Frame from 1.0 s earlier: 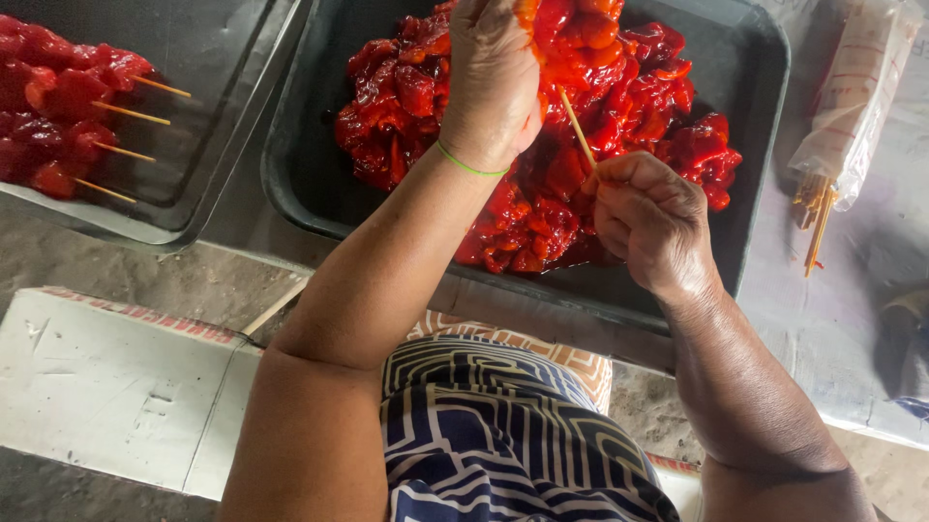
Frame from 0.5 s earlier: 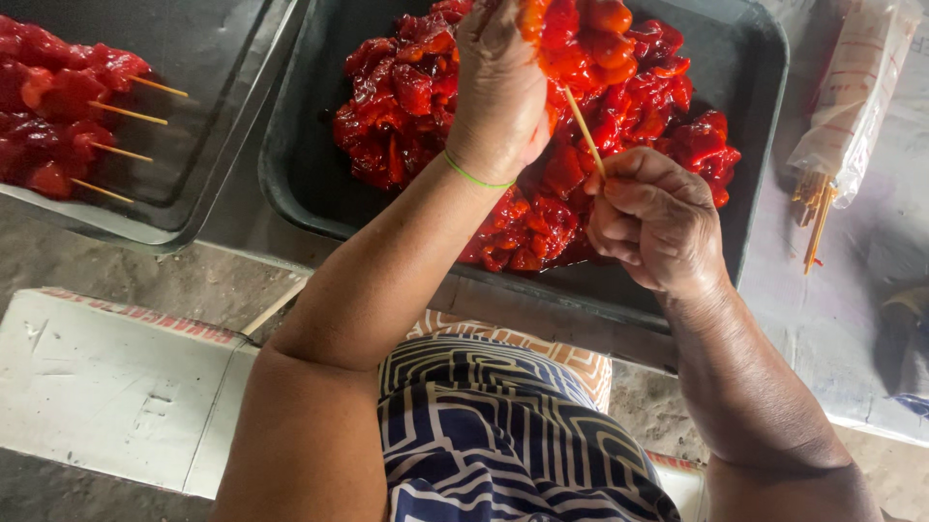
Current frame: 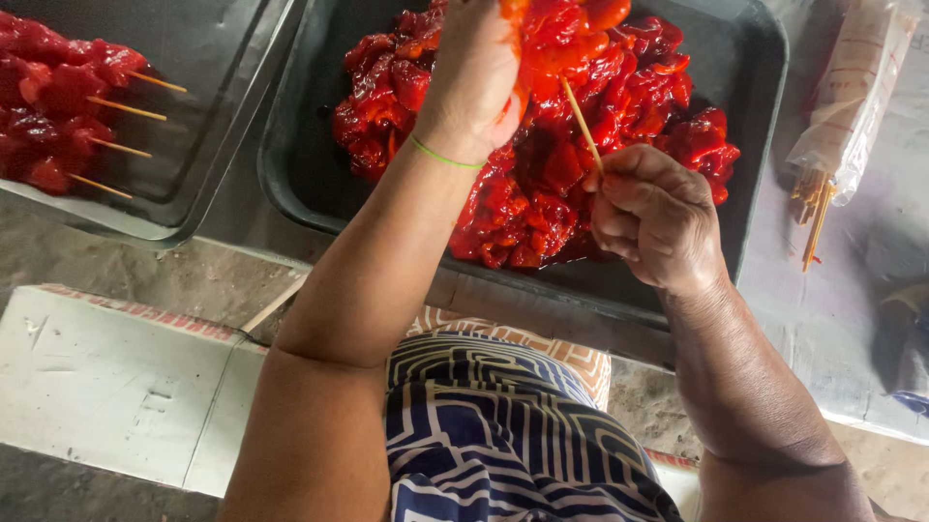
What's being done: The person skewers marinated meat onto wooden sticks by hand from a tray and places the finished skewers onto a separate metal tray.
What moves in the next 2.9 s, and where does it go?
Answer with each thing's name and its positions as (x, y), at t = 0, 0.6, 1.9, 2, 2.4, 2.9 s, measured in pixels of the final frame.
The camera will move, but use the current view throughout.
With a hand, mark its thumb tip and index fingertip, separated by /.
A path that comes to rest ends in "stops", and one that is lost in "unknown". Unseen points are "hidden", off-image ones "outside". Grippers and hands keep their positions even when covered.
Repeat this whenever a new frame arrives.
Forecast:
wooden skewer: (582, 125) (575, 133) (616, 116) (604, 138) (625, 119) (638, 112)
clump of red marinated meat: (563, 35) (572, 41) (638, 92) (625, 78) (653, 103) (643, 94)
left hand: outside outside/(542, 28) (622, 64)/(639, 40) (592, 47)/(617, 57) (620, 82)/(639, 61) (654, 118)/(673, 100)
right hand: (616, 184)/(601, 185) (612, 185)/(596, 186) (627, 171)/(618, 167) (626, 169)/(616, 164) (632, 165)/(627, 160) (663, 158)/(657, 149)

